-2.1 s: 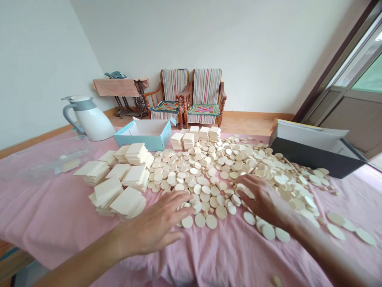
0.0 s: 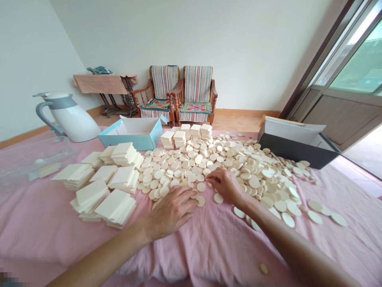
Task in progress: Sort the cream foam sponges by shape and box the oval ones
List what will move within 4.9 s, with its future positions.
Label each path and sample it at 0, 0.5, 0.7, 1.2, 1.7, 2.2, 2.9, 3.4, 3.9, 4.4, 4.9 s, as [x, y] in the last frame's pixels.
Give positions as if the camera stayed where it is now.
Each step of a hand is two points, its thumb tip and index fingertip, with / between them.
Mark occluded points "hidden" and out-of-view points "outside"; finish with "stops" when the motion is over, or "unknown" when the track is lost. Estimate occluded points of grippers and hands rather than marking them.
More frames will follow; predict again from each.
pile of round cream sponges: [212, 167] [218, 172] [218, 172] [218, 172] [218, 172] [217, 172] [215, 175] [216, 175] [217, 174] [217, 174] [214, 175]
left hand: [193, 211]/[199, 206] [194, 201]/[202, 200] [206, 202]/[213, 203] [208, 201]/[209, 205] [201, 181]/[203, 189] [205, 182]/[205, 191] [200, 178]/[200, 187] [203, 180]/[202, 191] [204, 180]/[202, 191] stops
right hand: [210, 179]/[206, 183] [239, 166]/[236, 168] [242, 168]/[239, 169] [251, 169]/[248, 167] [255, 175]/[260, 157] [227, 161]/[231, 153] [259, 147]/[261, 148] [216, 153]/[215, 148] [314, 206]/[314, 195] unknown

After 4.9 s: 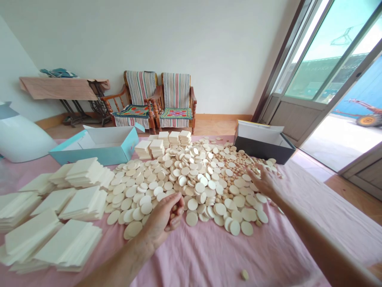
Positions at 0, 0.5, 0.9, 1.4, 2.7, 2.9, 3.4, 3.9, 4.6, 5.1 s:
right hand: [247, 169]/[251, 165] [227, 166]/[230, 164] [208, 157]/[206, 151] unknown

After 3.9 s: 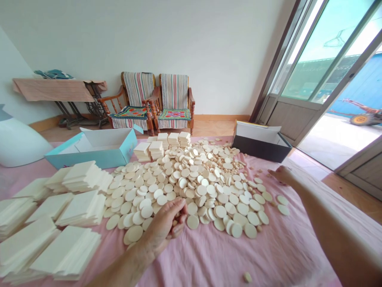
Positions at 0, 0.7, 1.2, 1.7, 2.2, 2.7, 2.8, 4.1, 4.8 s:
handful of tiny cream sponges: [175, 221] [175, 221] [175, 221] [174, 220] [173, 218] [179, 202] [187, 195] hidden hidden
left hand: [187, 200]/[185, 212] [187, 200]/[185, 212] [187, 199]/[185, 211] [186, 199]/[184, 211] [183, 197]/[182, 208] [179, 189]/[182, 190] [184, 183]/[189, 184] [167, 220]/[172, 217] [152, 220]/[158, 218]
right hand: [268, 169]/[274, 174] [251, 168]/[256, 169] [266, 155]/[265, 161] [247, 166]/[255, 168] [252, 163]/[255, 163] [237, 165]/[234, 164] [223, 180]/[218, 179] [237, 165]/[235, 164] [196, 167]/[192, 168]

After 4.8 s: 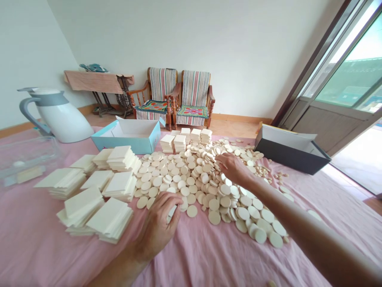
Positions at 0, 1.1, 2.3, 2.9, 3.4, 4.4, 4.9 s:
pile of round cream sponges: [209, 182] [205, 182] [206, 182] [206, 182] [206, 182] [212, 172] [212, 174]
left hand: [179, 206]/[184, 205] [182, 213]/[192, 210] [165, 209]/[179, 202] [171, 203]/[180, 200] [172, 204]/[180, 202] [187, 211]/[193, 209] [193, 214]/[199, 212]
right hand: [220, 164]/[215, 164] [208, 169]/[204, 162] [194, 168]/[189, 166] [193, 164]/[191, 159] [191, 167]/[188, 161] [211, 204]/[205, 194] [241, 166]/[238, 162]

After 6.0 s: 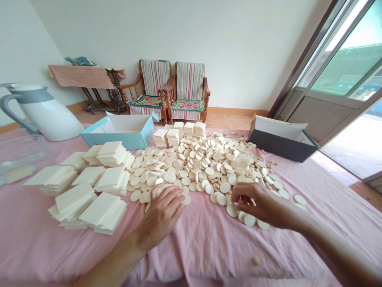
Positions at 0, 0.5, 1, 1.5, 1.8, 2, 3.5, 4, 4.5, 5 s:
small cream round sponge: [256, 261] [261, 237] hidden hidden hidden hidden hidden hidden hidden hidden
left hand: [182, 203]/[188, 201] [183, 202]/[187, 203] [186, 201]/[192, 200] [202, 170]/[203, 163] [192, 173]/[192, 174] [176, 178]/[179, 181] [179, 186]/[182, 182] stops
right hand: [237, 206]/[238, 211] [261, 233]/[260, 238] [255, 157]/[253, 158] [221, 170]/[219, 172] [221, 172]/[218, 174] [213, 174]/[210, 174] [198, 168]/[197, 170] [192, 166]/[187, 167] [188, 169]/[187, 168] [184, 172]/[183, 171]

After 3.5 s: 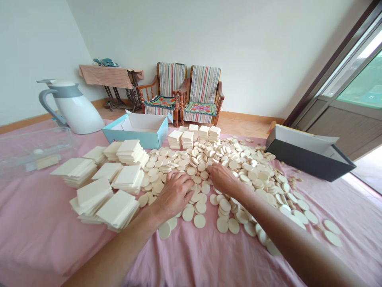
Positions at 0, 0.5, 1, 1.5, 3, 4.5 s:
left hand: [193, 191]/[197, 187] [193, 191]/[196, 187] [193, 191]/[195, 187] [193, 191]/[195, 187] [189, 188]/[190, 185] [184, 181]/[188, 180]
right hand: [213, 175]/[211, 176] [206, 172]/[201, 172] [202, 174]/[201, 173] [198, 177]/[197, 175] [189, 181]/[192, 179] [198, 179]/[196, 177]

